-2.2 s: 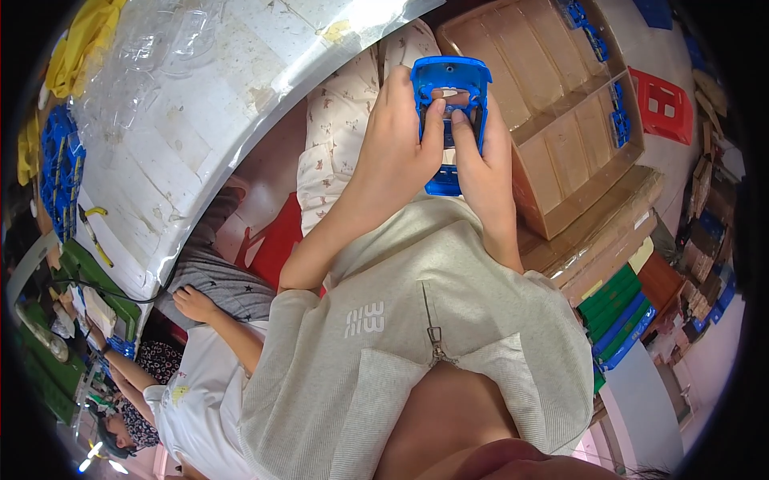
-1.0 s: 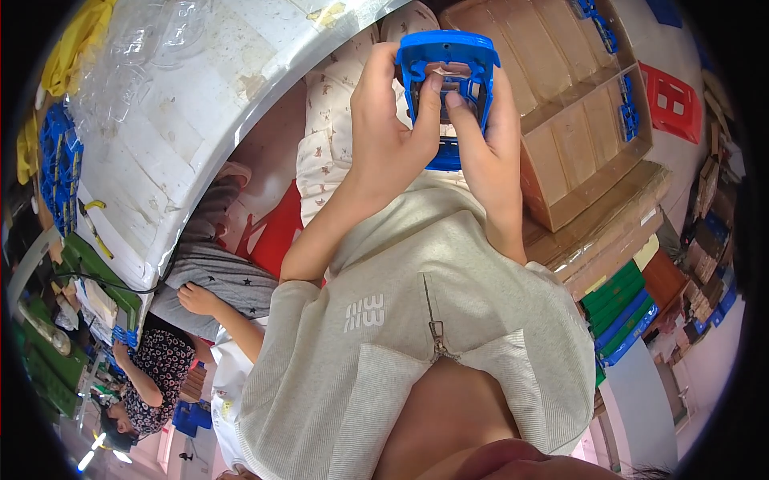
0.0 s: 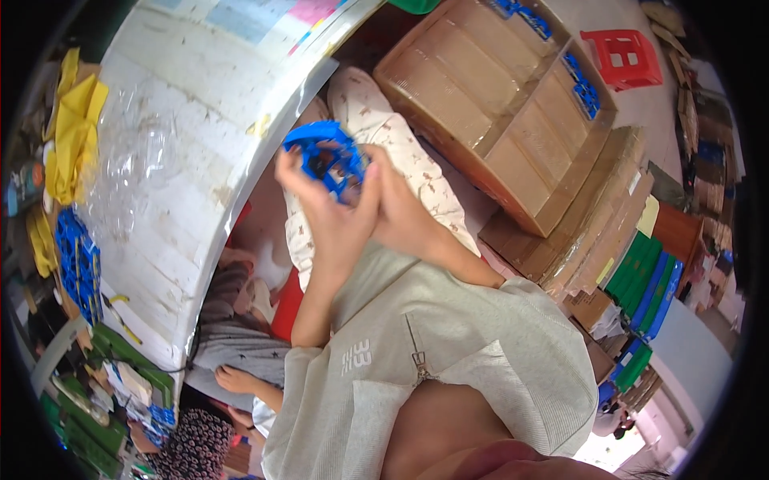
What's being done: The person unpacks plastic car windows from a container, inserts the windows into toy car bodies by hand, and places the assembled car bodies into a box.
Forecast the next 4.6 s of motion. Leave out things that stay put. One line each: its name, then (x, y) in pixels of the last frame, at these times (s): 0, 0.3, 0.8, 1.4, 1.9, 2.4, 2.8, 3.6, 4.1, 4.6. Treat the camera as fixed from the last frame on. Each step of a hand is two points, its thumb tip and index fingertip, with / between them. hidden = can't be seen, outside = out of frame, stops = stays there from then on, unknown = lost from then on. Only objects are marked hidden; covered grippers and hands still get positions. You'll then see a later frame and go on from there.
blue toy car body: (327, 161) (156, 264) (144, 264) hidden hidden hidden hidden hidden hidden hidden
blue toy car body: hidden outside outside (511, 13) (520, 31) (426, 91) (459, 87) (375, 131) (378, 126) (406, 119)
clear plastic car window: hidden hidden hidden hidden hidden hidden hidden (180, 146) (249, 122) (265, 94)
left hand: (375, 165)/(298, 138) (163, 247)/(126, 259) (136, 179)/(117, 166) (212, 111)/(214, 89) (374, 121)/(391, 87) (445, 183)/(447, 154) (256, 155)/(239, 146) (156, 163)/(156, 154) (235, 145)/(235, 133) (342, 119)/(298, 86)
right hand: (350, 204)/(353, 152) (406, 160)/(398, 127) (507, 34)/(513, 30) (499, 17)/(510, 17) (529, 55)/(539, 58) (445, 128)/(466, 125) (500, 109)/(484, 101) (428, 135)/(383, 123) (430, 134)/(385, 117) (454, 136)/(403, 110)

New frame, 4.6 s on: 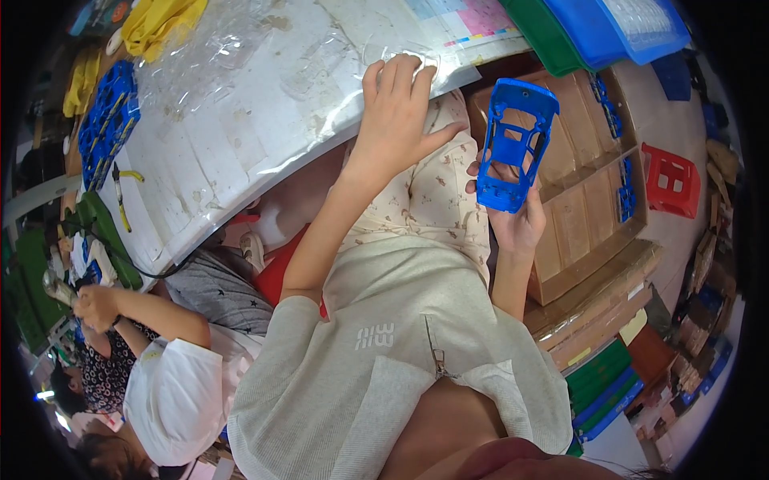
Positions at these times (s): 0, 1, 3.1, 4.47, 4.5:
blue toy car body: (514, 145) (500, 155) (468, 171) (455, 159) (455, 159)
clear plastic car window: (402, 60) (503, 188) (468, 172) (458, 159) (458, 159)
left hand: (455, 118)/(436, 71) (471, 215)/(479, 212) (461, 157)/(455, 136) stops
right hand: (540, 177)/(505, 137) (541, 184)/(513, 131) (473, 158)/(472, 152) (466, 174)/(462, 151) (466, 174)/(462, 151)

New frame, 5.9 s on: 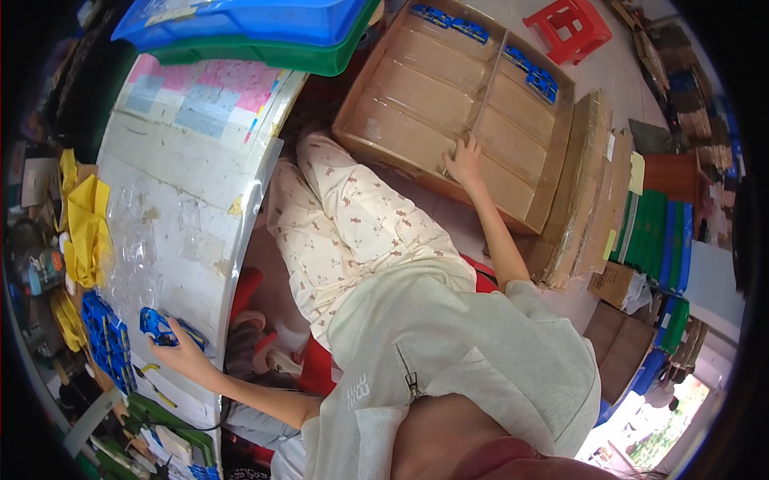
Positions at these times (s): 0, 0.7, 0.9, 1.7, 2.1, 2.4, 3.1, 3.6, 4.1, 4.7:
blue toy car body: (433, 16) (433, 16) (433, 16) (453, 30) (460, 35) (427, 69) (379, 164) (379, 184) (372, 183) (337, 208)
clear plastic car window: hidden hidden hidden hidden (218, 204) (224, 213) (311, 183) (311, 170) (341, 187) (371, 217)
divided cardboard box: (463, 110) (465, 120) (459, 113) (446, 136) stops
left hand: (169, 316)/(149, 332) (188, 266)/(160, 256) (206, 240)/(181, 228) (225, 245)/(207, 232) (225, 229)/(220, 219) (237, 232)/(225, 218) (332, 216)/(329, 207) (333, 210)/(329, 199) (352, 223)/(351, 214) (372, 256)/(372, 260)
right hand: (445, 154)/(456, 141) (445, 183)/(441, 173) (440, 178)/(442, 164) (435, 42)/(436, 35) (458, 28)/(456, 31) (461, 71)/(450, 71) (452, 148)/(395, 133) (450, 155)/(394, 148) (438, 154)/(386, 145) (403, 159)/(360, 158)

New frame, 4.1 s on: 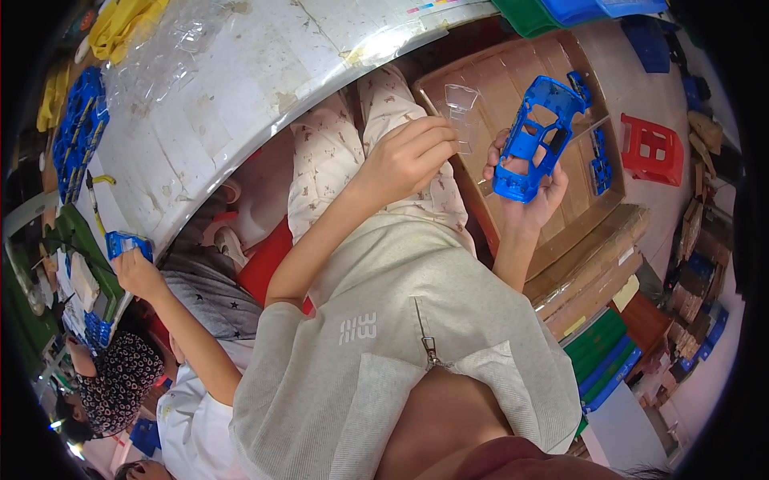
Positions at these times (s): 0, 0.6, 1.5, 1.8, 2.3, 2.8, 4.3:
blue toy car body: (537, 138) (492, 131) (457, 143) (436, 145) (444, 154) (439, 151) (292, 140)
clear plastic car window: (460, 118) (489, 161) (466, 150) (448, 146) (447, 153) (442, 149) hidden
left hand: (444, 155)/(452, 147) (455, 196)/(467, 199) (441, 141)/(415, 99) (441, 127)/(433, 118) (440, 140)/(431, 116) (436, 136)/(427, 112) (276, 118)/(262, 110)
right hand: (561, 158)/(521, 118) (535, 140)/(492, 109) (509, 145)/(476, 112) (468, 156)/(453, 126) (457, 142)/(454, 140) (453, 139)/(457, 141) (475, 153)/(483, 115)

